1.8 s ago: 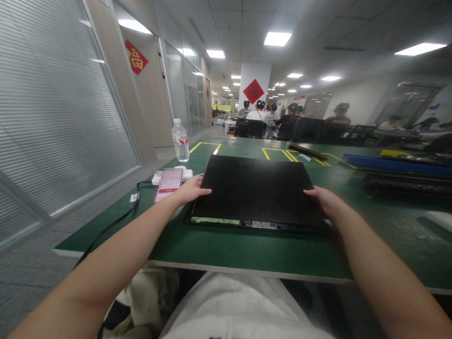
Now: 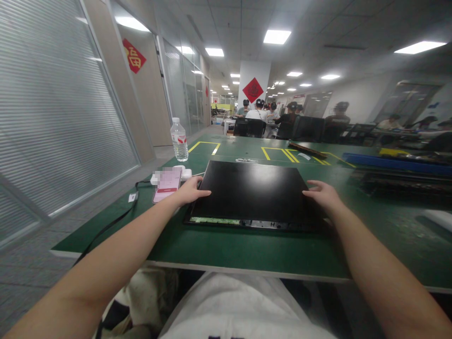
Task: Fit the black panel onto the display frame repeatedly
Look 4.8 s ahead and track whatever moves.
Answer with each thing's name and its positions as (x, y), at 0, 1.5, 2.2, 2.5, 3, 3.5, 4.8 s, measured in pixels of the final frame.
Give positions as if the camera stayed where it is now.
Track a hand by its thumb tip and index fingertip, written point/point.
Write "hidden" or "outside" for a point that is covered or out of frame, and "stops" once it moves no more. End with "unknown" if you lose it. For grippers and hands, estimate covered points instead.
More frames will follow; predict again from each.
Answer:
right hand: (302, 193)/(305, 184) (304, 194)/(302, 190) (305, 193)/(303, 190) (304, 194)/(301, 191) (307, 192)/(304, 190) (307, 200)/(302, 195) (312, 202)/(302, 196)

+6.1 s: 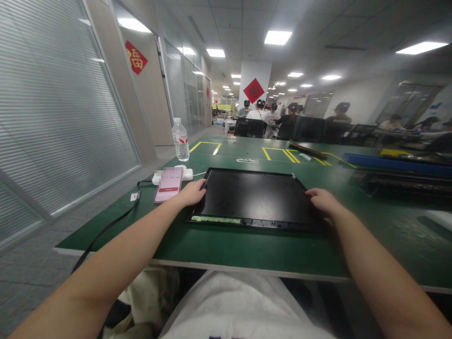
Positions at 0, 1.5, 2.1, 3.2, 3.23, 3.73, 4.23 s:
left hand: (205, 189)/(208, 181) (207, 182)/(204, 172) (210, 182)/(207, 172) (204, 185)/(202, 168) (203, 185)/(202, 168) (204, 185)/(201, 170) (206, 188)/(209, 182)

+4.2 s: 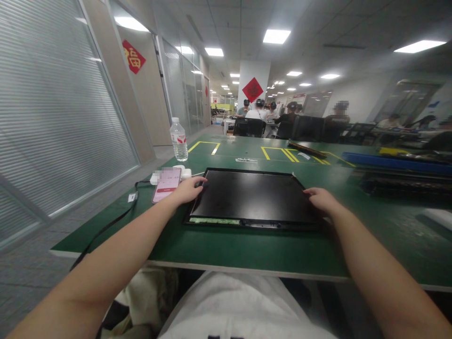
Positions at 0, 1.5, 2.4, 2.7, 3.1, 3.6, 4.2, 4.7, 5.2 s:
left hand: (205, 188)/(208, 182) (202, 191)/(202, 191) (202, 180)/(195, 179) (201, 180)/(194, 178) (201, 175)/(195, 174) (205, 188)/(206, 185) (206, 188)/(207, 183) (202, 180)/(198, 178) (203, 175)/(196, 174)

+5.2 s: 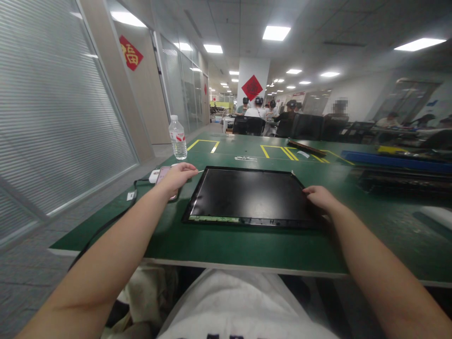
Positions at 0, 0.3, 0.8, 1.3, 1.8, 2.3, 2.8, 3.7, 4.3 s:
left hand: (202, 173)/(196, 172) (205, 184)/(201, 179) (202, 211)/(213, 193) (198, 215)/(214, 192) (196, 214)/(216, 195) (205, 203)/(212, 190) (205, 191)/(209, 185) (200, 188)/(208, 183) (206, 180)/(205, 173)

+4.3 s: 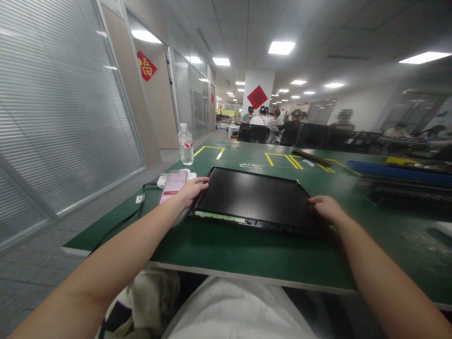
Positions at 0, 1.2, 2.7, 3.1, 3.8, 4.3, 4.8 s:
black flat panel: (256, 194) (257, 194) (256, 185) (265, 181) (309, 182) (334, 183) (334, 189)
left hand: (211, 186)/(210, 179) (215, 186)/(213, 175) (206, 177)/(209, 165) (208, 177)/(212, 168) (222, 198)/(222, 184) (222, 202)/(223, 190) (221, 204)/(224, 191)
right hand: (315, 209)/(306, 202) (310, 207)/(305, 203) (307, 195)/(307, 193) (324, 183)/(321, 180) unknown

